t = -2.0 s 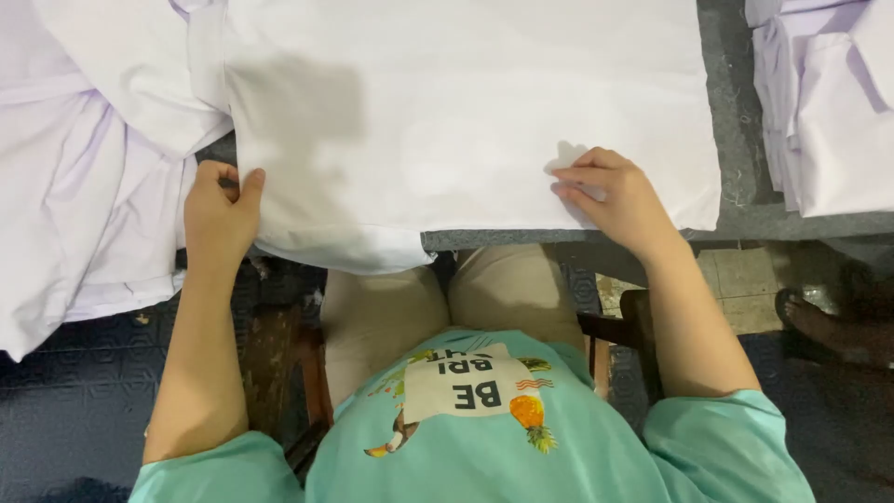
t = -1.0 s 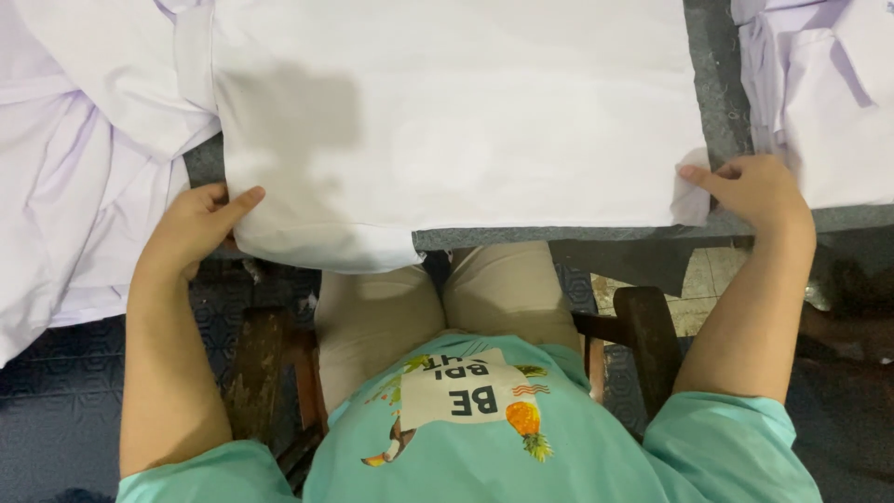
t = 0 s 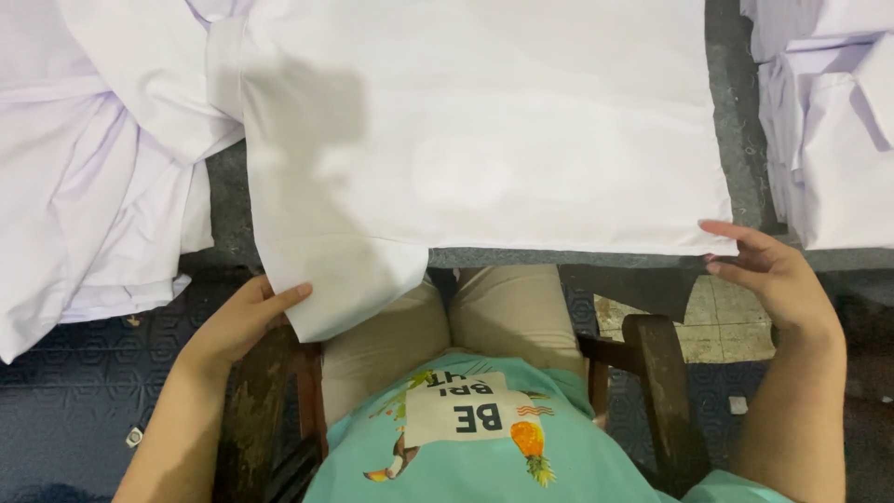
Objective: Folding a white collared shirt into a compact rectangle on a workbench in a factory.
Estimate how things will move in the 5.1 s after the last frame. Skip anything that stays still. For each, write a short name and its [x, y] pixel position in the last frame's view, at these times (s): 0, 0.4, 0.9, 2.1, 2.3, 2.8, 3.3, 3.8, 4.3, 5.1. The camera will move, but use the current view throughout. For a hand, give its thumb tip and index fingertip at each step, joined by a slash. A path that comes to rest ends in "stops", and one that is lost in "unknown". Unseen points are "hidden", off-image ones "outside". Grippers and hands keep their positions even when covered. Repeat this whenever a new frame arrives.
white collared shirt: [478, 109] [471, 97] [475, 57] [477, 72] [480, 76] [485, 86] stops
left hand: [305, 289]/[321, 277] [277, 207]/[305, 206] [236, 57]/[252, 68] [247, 124]/[237, 135] [250, 136]/[250, 145] [252, 152]/[253, 158] [253, 153]/[253, 164] [258, 150]/[249, 164] [249, 147]/[248, 150] [264, 158]/[260, 163]
right hand: [715, 268]/[704, 228] [747, 191]/[743, 185] [723, 124]/[722, 129] [722, 148]/[724, 155] [723, 148]/[726, 157] [733, 164]/[731, 170] [725, 171]/[723, 179] [721, 178]/[725, 182] [722, 166]/[728, 180] [719, 173]/[729, 183]

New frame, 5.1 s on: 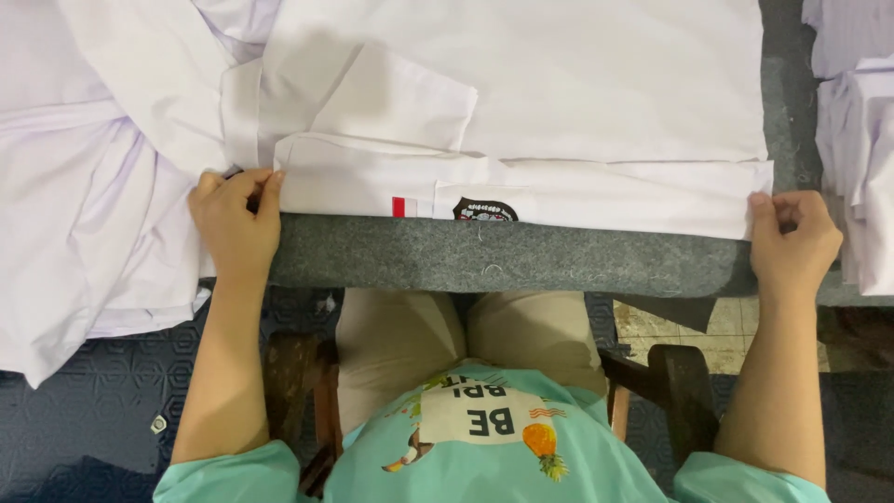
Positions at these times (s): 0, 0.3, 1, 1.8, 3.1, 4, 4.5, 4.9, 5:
left hand: [279, 175]/[274, 179] [277, 181]/[271, 185] [420, 247]/[423, 218] [474, 252]/[472, 194] [463, 243]/[470, 196] [344, 122]/[337, 104] [379, 84]/[374, 70] [354, 56]/[352, 45] [353, 59]/[355, 32]
right hand: [763, 195]/[773, 206] [759, 197]/[770, 210] [710, 192]/[722, 183] [483, 251]/[489, 195] [513, 235]/[515, 183] [747, 174]/[753, 149] [749, 164]/[757, 170] stops

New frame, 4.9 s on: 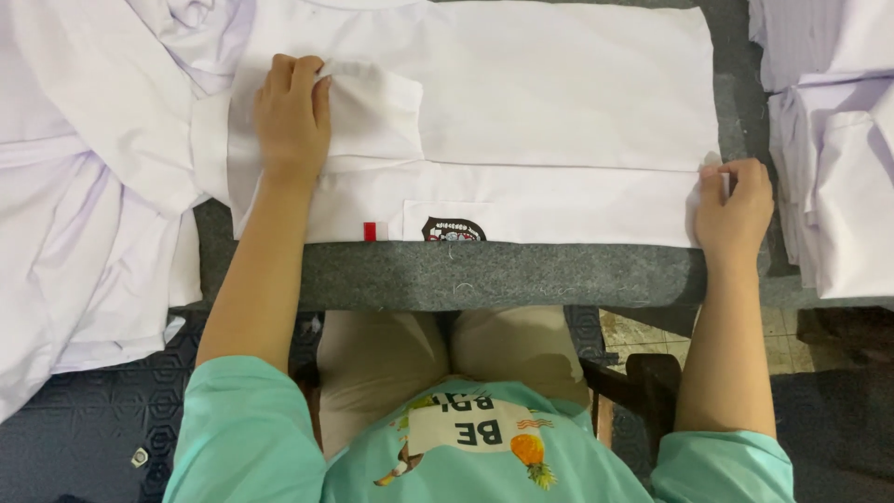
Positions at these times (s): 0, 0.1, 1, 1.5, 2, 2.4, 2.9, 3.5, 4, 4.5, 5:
left hand: [321, 81]/[319, 71] [321, 84]/[321, 58] [240, 217]/[232, 224] [236, 222]/[237, 215] [244, 240]/[256, 233] [345, 239]/[339, 214] [350, 229]/[308, 173] [353, 237]/[336, 188] stops
right hand: [714, 170]/[723, 178] [714, 170]/[722, 178] [714, 208]/[739, 235] [733, 201]/[760, 200] [729, 215]/[750, 208] [685, 208]/[704, 179] [654, 200]/[720, 178] [505, 256]/[525, 200] [717, 214]/[748, 195] [627, 228]/[642, 188] [730, 206]/[743, 182]

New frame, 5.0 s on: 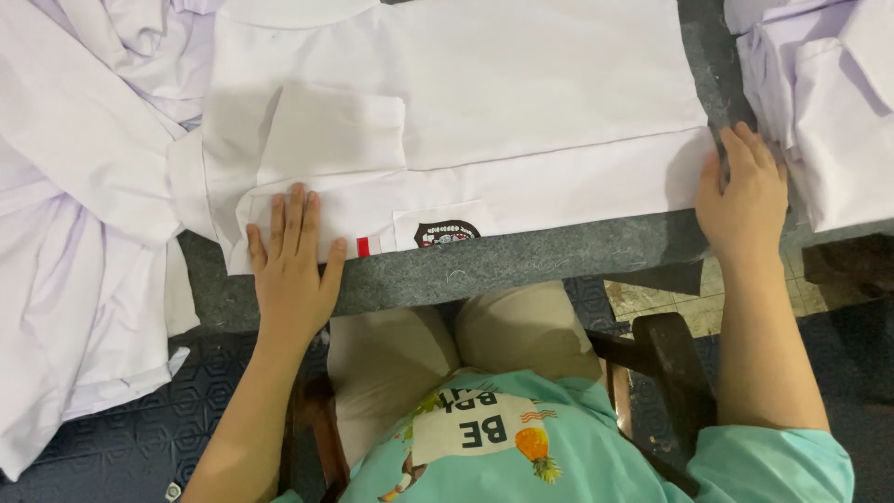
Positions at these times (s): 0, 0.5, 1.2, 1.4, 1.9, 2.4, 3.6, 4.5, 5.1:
white collared shirt: [450, 112] [450, 116] [451, 117] [451, 117] [451, 117] [465, 123] [457, 128] [440, 117] [443, 117]
left hand: [342, 243]/[313, 194] [344, 243]/[314, 194] [344, 243]/[315, 195] [344, 241]/[318, 195] [344, 238]/[294, 196] [358, 247]/[309, 199] [247, 237]/[244, 237] [241, 254]/[234, 248] [241, 255]/[241, 253]
right hand: [716, 157]/[725, 131] [688, 126]/[691, 132] [745, 119]/[764, 135] [623, 185]/[649, 144] [623, 141]/[686, 88] [330, 120]/[334, 84] [298, 84]/[313, 93] [279, 224]/[256, 201] [276, 225]/[255, 201]

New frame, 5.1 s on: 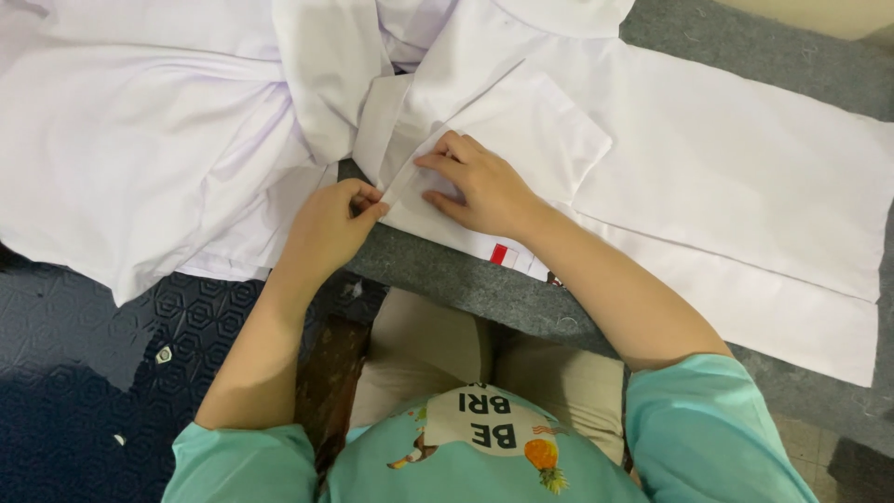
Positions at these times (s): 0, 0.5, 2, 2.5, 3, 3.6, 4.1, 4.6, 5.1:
left hand: [382, 205]/[378, 201] [384, 209]/[374, 207] [519, 224]/[504, 161] [469, 194]/[431, 133] [521, 211]/[509, 156] [488, 196]/[463, 140] [486, 191]/[448, 134] [540, 234]/[533, 182] [538, 234]/[527, 181]
right hand: [426, 194]/[421, 165] [458, 151]/[451, 128] [662, 301]/[669, 254] [835, 331]/[869, 306] [781, 308]/[846, 283] [813, 314]/[860, 293] [831, 297]/outside [585, 147]/[611, 99] [565, 139]/[574, 124]

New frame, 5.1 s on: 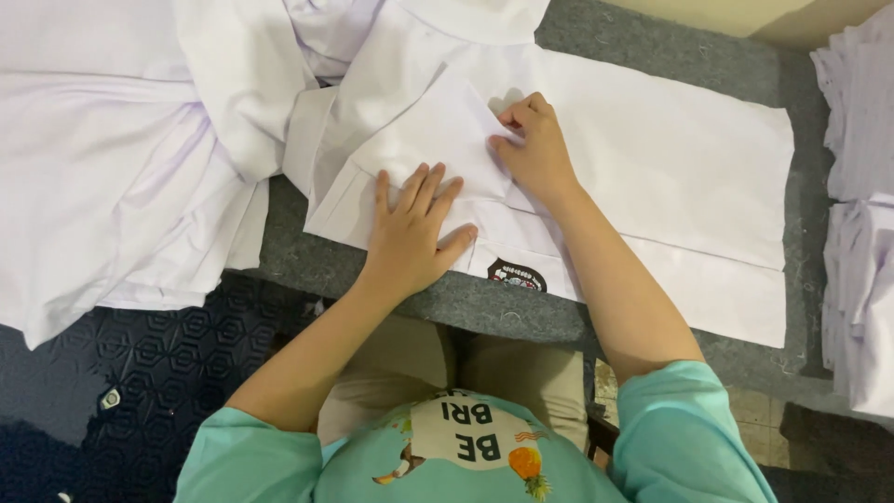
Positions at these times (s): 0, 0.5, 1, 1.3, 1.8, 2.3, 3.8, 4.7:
left hand: [475, 233]/[459, 183] [387, 153]/[348, 116] [397, 148]/[372, 115] [363, 134]/[364, 109] [404, 174]/[404, 143] [418, 175]/[399, 125] [400, 200]/[386, 124] [395, 201]/[386, 124]
right hand: [494, 140]/[501, 125] [501, 153]/[504, 159] [488, 135]/[495, 128] [491, 223]/[489, 211] [490, 181]/[502, 180] [504, 187]/[506, 169] [496, 228]/[495, 178] [493, 224]/[492, 184]

